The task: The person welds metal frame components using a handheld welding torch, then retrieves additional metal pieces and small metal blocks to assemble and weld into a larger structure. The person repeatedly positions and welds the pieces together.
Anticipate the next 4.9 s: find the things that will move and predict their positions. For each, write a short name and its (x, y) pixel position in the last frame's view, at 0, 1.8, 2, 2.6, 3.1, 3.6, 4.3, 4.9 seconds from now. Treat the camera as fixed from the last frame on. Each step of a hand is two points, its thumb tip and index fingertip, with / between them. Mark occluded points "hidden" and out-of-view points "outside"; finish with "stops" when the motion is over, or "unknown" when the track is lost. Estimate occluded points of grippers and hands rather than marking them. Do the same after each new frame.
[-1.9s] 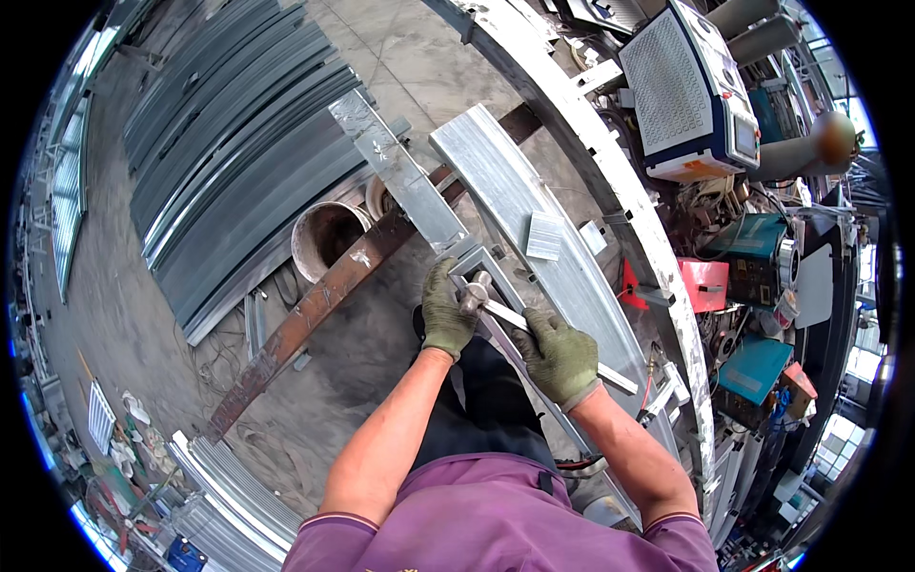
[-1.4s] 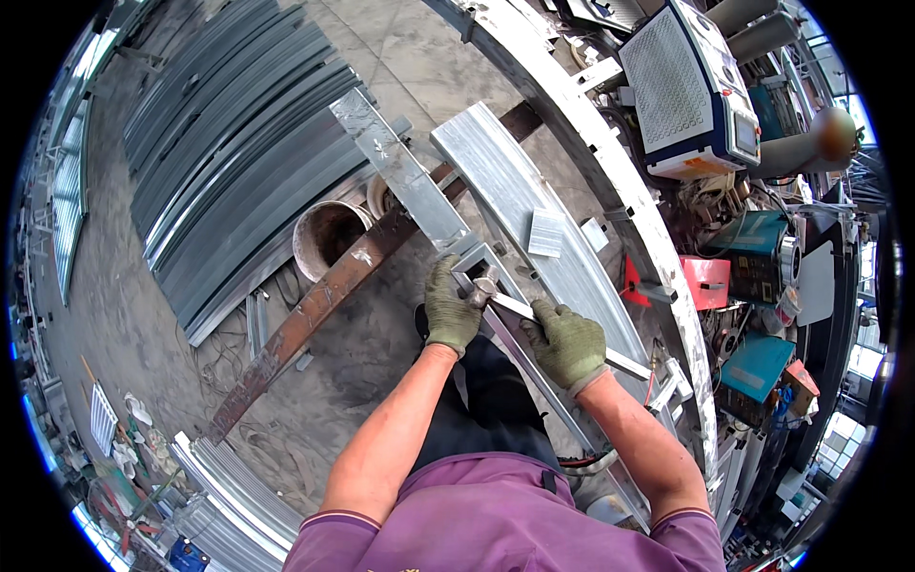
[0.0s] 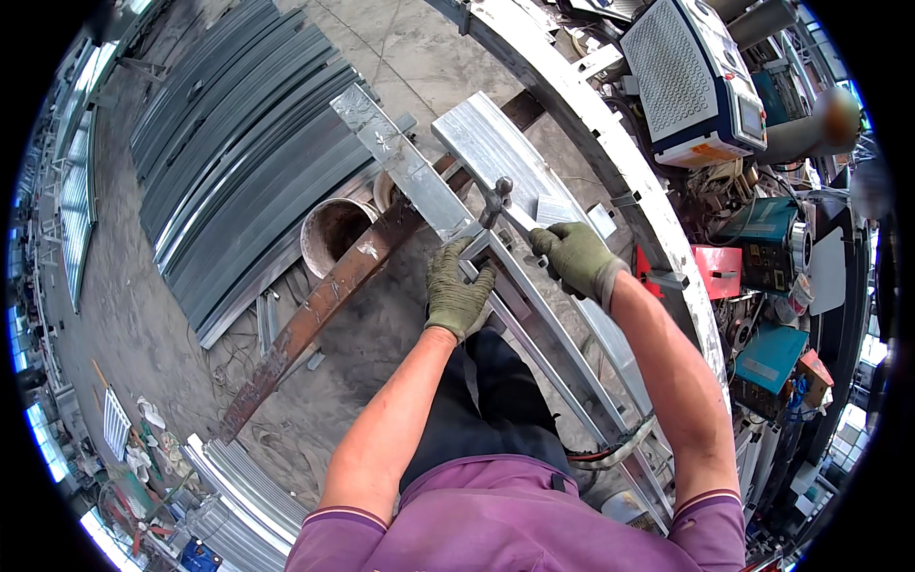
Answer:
hammer with steel handle: (543, 236) (561, 330) (554, 332) (557, 239) (536, 218) (604, 272) (616, 303) (616, 303)
left hand: (489, 273)/(469, 239) (488, 281)/(473, 248) (485, 284)/(472, 246) (482, 286)/(473, 246) (478, 288)/(470, 248) (479, 286)/(470, 248) (472, 280)/(462, 244) (463, 274)/(450, 239)
right hand: (533, 229)/(540, 254) (557, 345)/(567, 332) (553, 347)/(562, 338) (562, 251)/(563, 252) (536, 222)/(551, 235) (606, 287)/(610, 284) (646, 348)/(664, 331) (650, 398)/(664, 392)

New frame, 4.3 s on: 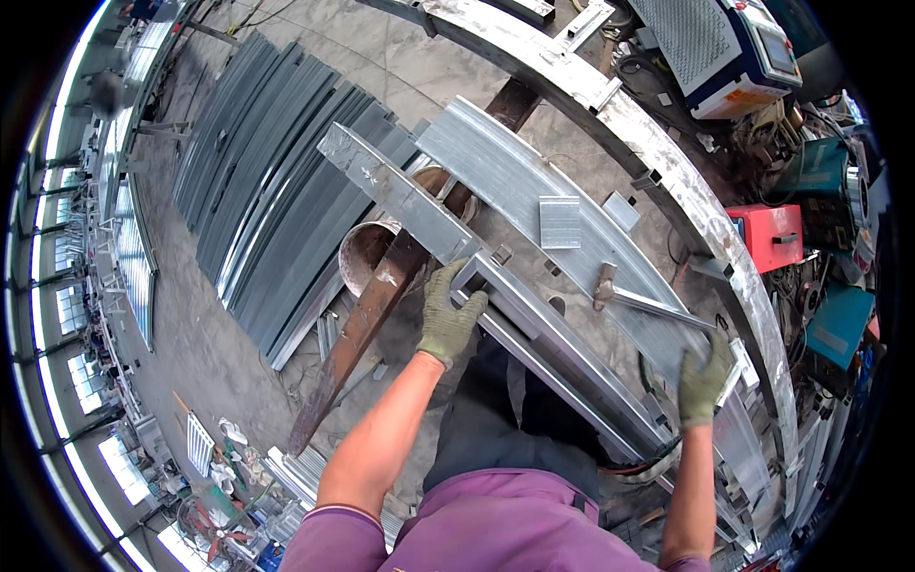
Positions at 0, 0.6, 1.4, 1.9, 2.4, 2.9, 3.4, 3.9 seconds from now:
hammer with steel handle: (646, 305) (646, 305) (646, 305) (645, 300) (615, 289) (529, 283) (543, 276) (602, 283)
right hand: (687, 351)/(708, 329) (691, 408)/(709, 399) (503, 261)/(511, 256) (649, 317)/(663, 294) (625, 312)/(632, 304) (543, 299)/(551, 282) (545, 297)/(550, 276) (612, 309)/(623, 290)

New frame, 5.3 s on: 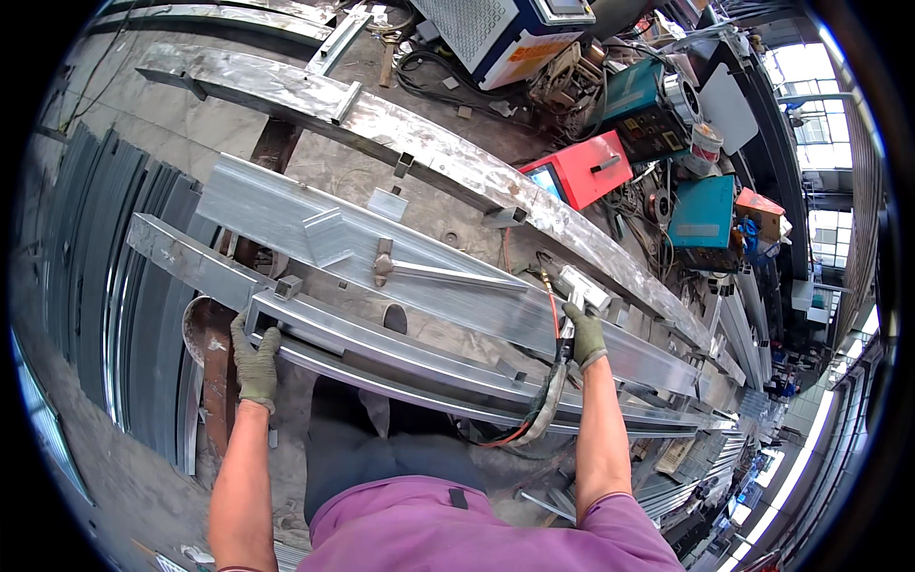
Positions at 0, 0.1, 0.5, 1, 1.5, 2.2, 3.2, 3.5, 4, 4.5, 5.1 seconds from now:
silver handheld welding torch: (579, 295) (588, 304) (498, 385) (310, 394) (292, 386) (275, 388) (282, 387) (282, 389) (288, 393) (290, 398) (299, 407)
left hand: (272, 331)/(251, 311) (278, 330)/(256, 310) (298, 325)/(267, 303) (303, 322)/(275, 301) stops
right hand: (567, 307)/(564, 311) (568, 322)/(568, 318) (481, 401)/(490, 370) (340, 419)/(345, 395) (328, 415)/(329, 384) (312, 411)/(316, 395) (316, 413)/(321, 393) (316, 415)/(322, 395) (321, 418)/(326, 396) (322, 423)/(327, 400) (330, 429)/(335, 409)

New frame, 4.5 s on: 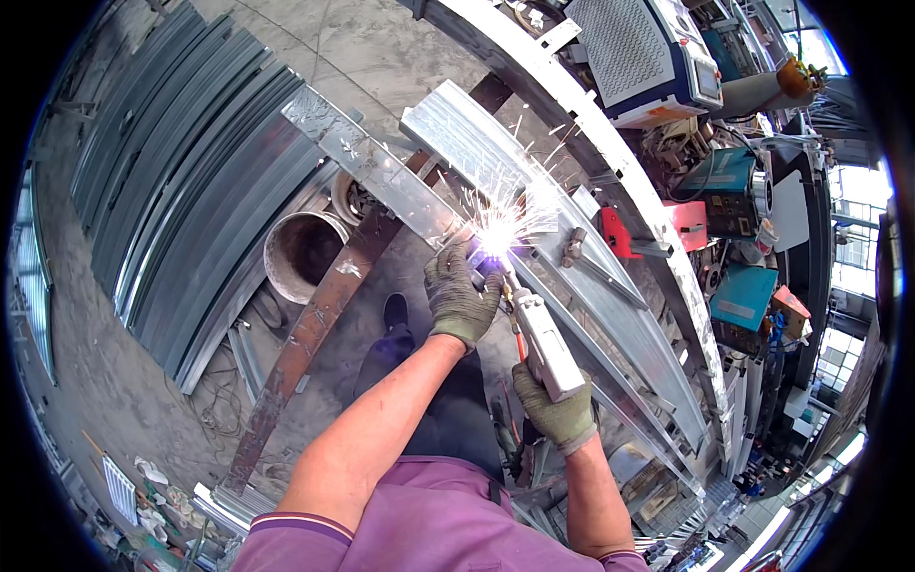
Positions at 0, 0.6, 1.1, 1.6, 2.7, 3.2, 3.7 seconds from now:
silver handheld welding torch: (543, 342) (555, 349) (592, 341) (671, 309) (573, 239) (577, 239) (569, 242)
left hand: (495, 275)/(467, 245) (494, 277)/(467, 244) (477, 272)/(454, 250) (460, 271)/(447, 257) (608, 289)/(533, 249) (598, 276)/(551, 248) (595, 274)/(549, 247)
right hand: (516, 376)/(526, 355) (526, 383)/(535, 365) (569, 374)/(573, 360) (667, 349)/(664, 329) (611, 274)/(595, 248) (610, 272)/(592, 252) (604, 273)/(583, 253)

